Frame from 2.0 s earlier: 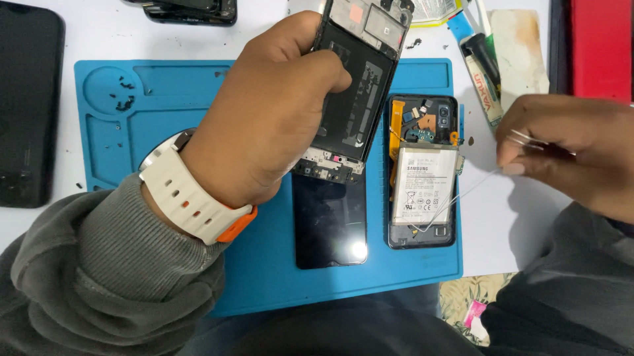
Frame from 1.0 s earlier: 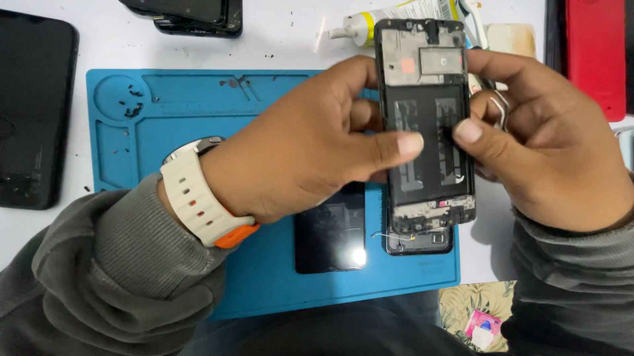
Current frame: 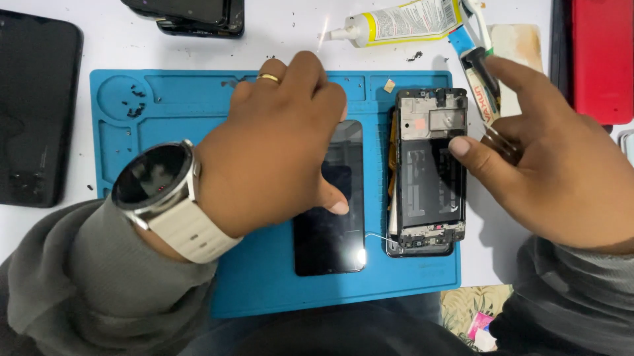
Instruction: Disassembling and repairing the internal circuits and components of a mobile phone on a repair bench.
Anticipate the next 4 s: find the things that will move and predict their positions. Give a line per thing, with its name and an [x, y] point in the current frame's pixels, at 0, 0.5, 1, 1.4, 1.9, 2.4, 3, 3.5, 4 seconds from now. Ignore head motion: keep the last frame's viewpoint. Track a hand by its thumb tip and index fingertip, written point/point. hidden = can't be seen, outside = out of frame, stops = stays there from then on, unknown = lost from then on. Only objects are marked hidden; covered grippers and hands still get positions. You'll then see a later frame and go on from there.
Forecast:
phone housing with Samsung battery: [393, 198] [393, 198] [393, 198] [393, 198] [393, 198] [426, 252] [430, 254] [421, 263] [372, 284]
black phone screen panel: [335, 213] [317, 162] [395, 182] [444, 160] [439, 167] [438, 165] [437, 169] [427, 177] [382, 181]
thin white antenna cable: [379, 236] [379, 236] [379, 236] [379, 236] [386, 237] [393, 237] hidden hidden [316, 266]
curved metal tweezers: [501, 141] [543, 114] [472, 161] [520, 142] [493, 193] [486, 194] [504, 216] [501, 217] [489, 219]
left hand: [340, 217]/[315, 122] [335, 85]/[334, 90] [399, 79]/[400, 102] [383, 57]/[377, 86] [444, 187]/[382, 131] [434, 161]/[371, 123] [438, 165]/[381, 145] [418, 182]/[382, 160] [364, 170]/[346, 136]
right hand: [461, 143]/[485, 119] [496, 112]/[535, 42] [434, 177]/[424, 152] [488, 151]/[483, 156] [471, 195]/[486, 143] [460, 208]/[479, 150] [481, 225]/[482, 173] [467, 226]/[475, 171] [456, 233]/[460, 167]

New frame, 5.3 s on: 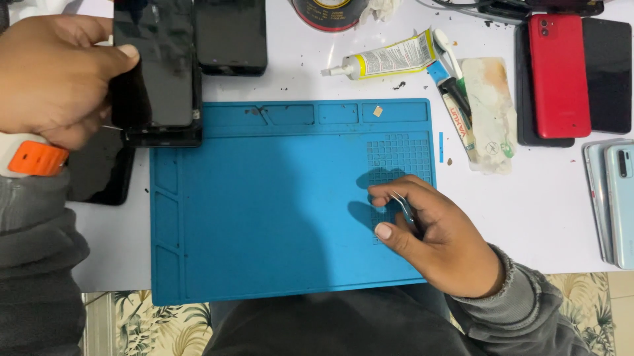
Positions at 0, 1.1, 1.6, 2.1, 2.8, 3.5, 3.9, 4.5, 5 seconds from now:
phone housing with Samsung battery: [166, 138] [197, 105] [176, 98] hidden hidden [173, 99] stops
black phone screen panel: [154, 54] [194, 38] [184, 38] [160, 38] stops
thin white antenna cable: [112, 128] hidden hidden [125, 80] stops
curved metal tweezers: [407, 214] [408, 212] [409, 213] [409, 211] [409, 212] [410, 211] [412, 208] [441, 181] [435, 184]
phone display assembly with silver back: hidden hidden hidden hidden hidden [255, 34] [314, 145] [367, 179] [256, 185]
black phone back housing with parts: hidden hidden hidden hidden hidden hidden hidden [341, 151] [228, 152]
left hand: [131, 46]/[130, 58] [113, 80]/[138, 39] [116, 44]/[95, 14] [319, 27]/outside [289, 28]/[255, 33] [278, 88]/[218, 6] [326, 212]/[286, 138] [354, 244]/[334, 173] [287, 241]/[222, 178]
right hand: [379, 225]/[368, 195] [380, 223]/[367, 192] [381, 223]/[369, 193] [383, 222]/[369, 191] [382, 222]/[369, 192] [382, 222]/[370, 193] [388, 220]/[373, 187] [417, 189]/[414, 162] [410, 193]/[407, 166]

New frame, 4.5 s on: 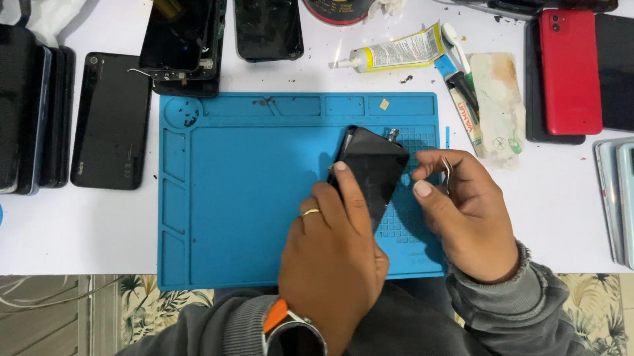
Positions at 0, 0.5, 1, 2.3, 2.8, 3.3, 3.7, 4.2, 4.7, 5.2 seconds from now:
curved metal tweezers: [446, 176] [439, 179] [445, 194] [408, 201] [422, 179] [412, 155] [414, 160] stops
phone display assembly with silver back: [371, 173] [262, 177] [322, 179] [363, 192] [353, 197] [353, 197] [353, 197] [353, 197] [353, 197] [357, 181]
white and blue Double Power battery: hidden hidden [256, 161] [260, 165] [259, 164] [270, 156] [354, 206] [361, 206] [353, 207] [358, 192]
black phone back housing with parts: [346, 143] [234, 143] [265, 211] [265, 211] [265, 211] [265, 211] [265, 211] [263, 189] [272, 192] [294, 177]
left hand: [357, 238]/[338, 166] [291, 234]/[228, 168] [332, 237]/[283, 177] [285, 185]/[227, 128] [266, 176]/[223, 123] [270, 165]/[240, 111] [334, 210]/[329, 182] [278, 265]/[233, 155] [280, 264]/[249, 160] [303, 246]/[275, 163]
right hand: [421, 184]/[420, 157] [414, 188]/[412, 162] [398, 211]/[416, 169] [381, 201]/[384, 149] [400, 190]/[411, 147] [422, 166]/[424, 131] [378, 217]/[389, 156] [383, 207]/[385, 157] [363, 237]/[381, 176] [345, 250]/[361, 193]

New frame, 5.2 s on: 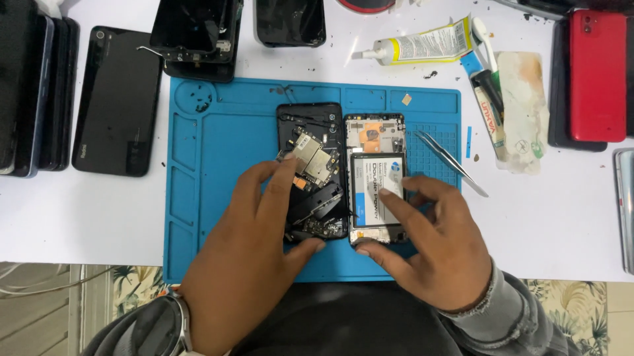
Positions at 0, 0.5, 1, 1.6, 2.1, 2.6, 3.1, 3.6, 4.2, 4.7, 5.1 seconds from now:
phone motherboard with metal shields: [312, 158] [312, 156] [320, 160] [346, 100] [312, 68] [305, 68] [310, 67] [322, 87] [326, 76] [327, 83] [327, 84]
black loudspeaker module: [317, 203] [317, 203] [317, 203] [317, 203] [317, 203] [317, 203] [317, 203] [317, 203] [317, 203] [313, 210] [325, 187]
left hand: [320, 244]/[296, 156] [316, 175]/[287, 133] [304, 160]/[298, 165] [329, 79]/[318, 104] [284, 54]/[291, 68] [281, 56]/[285, 64] [287, 54]/[289, 64] [301, 73]/[303, 78] [309, 67]/[303, 66] [311, 76]/[306, 73] [310, 76]/[302, 72]
right hand: [362, 250]/[384, 192] [375, 240]/[395, 184] [379, 232]/[399, 181] [367, 242]/[391, 176] [345, 271]/[356, 221] [204, 257]/[202, 240] [207, 237]/[216, 256] [429, 124]/[454, 155] [383, 158]/[377, 147] [337, 206]/[341, 198] [347, 190]/[339, 171]

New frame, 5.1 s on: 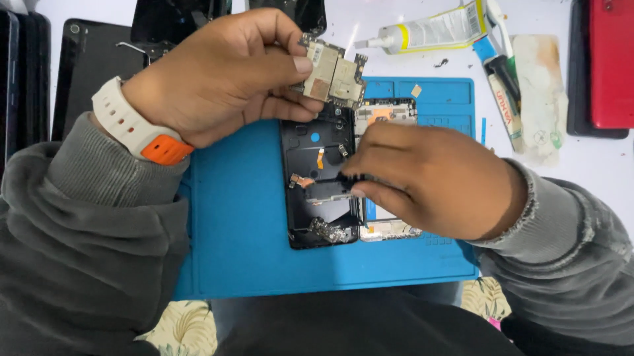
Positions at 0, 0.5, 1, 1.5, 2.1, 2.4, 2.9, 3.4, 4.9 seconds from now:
curved metal tweezers: [457, 147] [457, 147] [457, 147] [457, 147] [457, 147] [457, 147] [457, 147] [457, 147] [404, 146]
phone motherboard with metal shields: [332, 75] [329, 68] [332, 68] [330, 63] [338, 61] [390, 37] [367, 94] [356, 144] [350, 146]
small camera module with copper foil: [301, 182] [301, 182] [301, 182] [297, 181] [378, 163] [432, 145] [413, 168] [413, 165] [380, 138]
left hand: [312, 67]/[302, 63] [310, 63]/[298, 57] [316, 65]/[312, 41] [314, 59]/[315, 27] [329, 77]/[335, 49] [387, 37]/[383, 33] [374, 94]/[383, 66] [393, 124]/[368, 154] [372, 115]/[348, 143]
right hand: [356, 192]/[347, 172] [369, 178]/[367, 169] [342, 166]/[328, 153] [304, 192]/[298, 167] [381, 173]/[377, 157] [436, 160]/[430, 130] [439, 192]/[430, 165] [427, 184]/[425, 170] [433, 159]/[418, 132]

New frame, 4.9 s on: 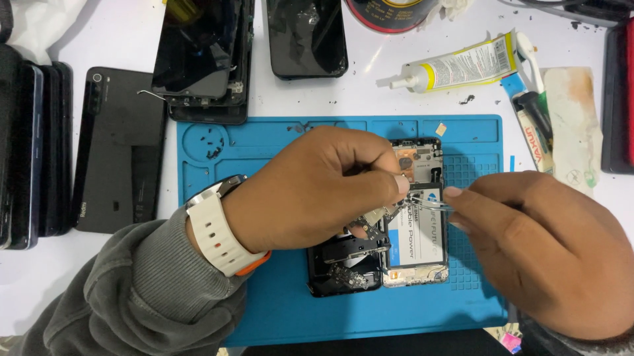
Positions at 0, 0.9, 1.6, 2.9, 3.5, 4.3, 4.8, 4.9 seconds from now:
curved metal tweezers: [436, 206] [400, 232] [430, 204] [433, 188] [427, 195] [422, 197] [434, 209] [479, 214]
phone motherboard with metal shields: [381, 214] [372, 198] [371, 214] stops
small camera module with copper foil: [411, 200] [395, 184] [406, 192] [404, 186] hidden hidden hidden [406, 188]
left hand: [405, 181]/[380, 212] [395, 159]/[349, 183] [399, 172]/[352, 198] [394, 169]/[360, 196] [400, 172]/[361, 198] [389, 168]/[354, 195] [385, 165]/[345, 190] [397, 170]/[352, 195]
right hand: [466, 217]/[451, 191] [431, 247]/[412, 223] [457, 226]/[450, 193] [457, 212]/[455, 186] [458, 214]/[440, 200] [446, 213]/[436, 198] [459, 231]/[442, 204] [461, 233]/[473, 181]

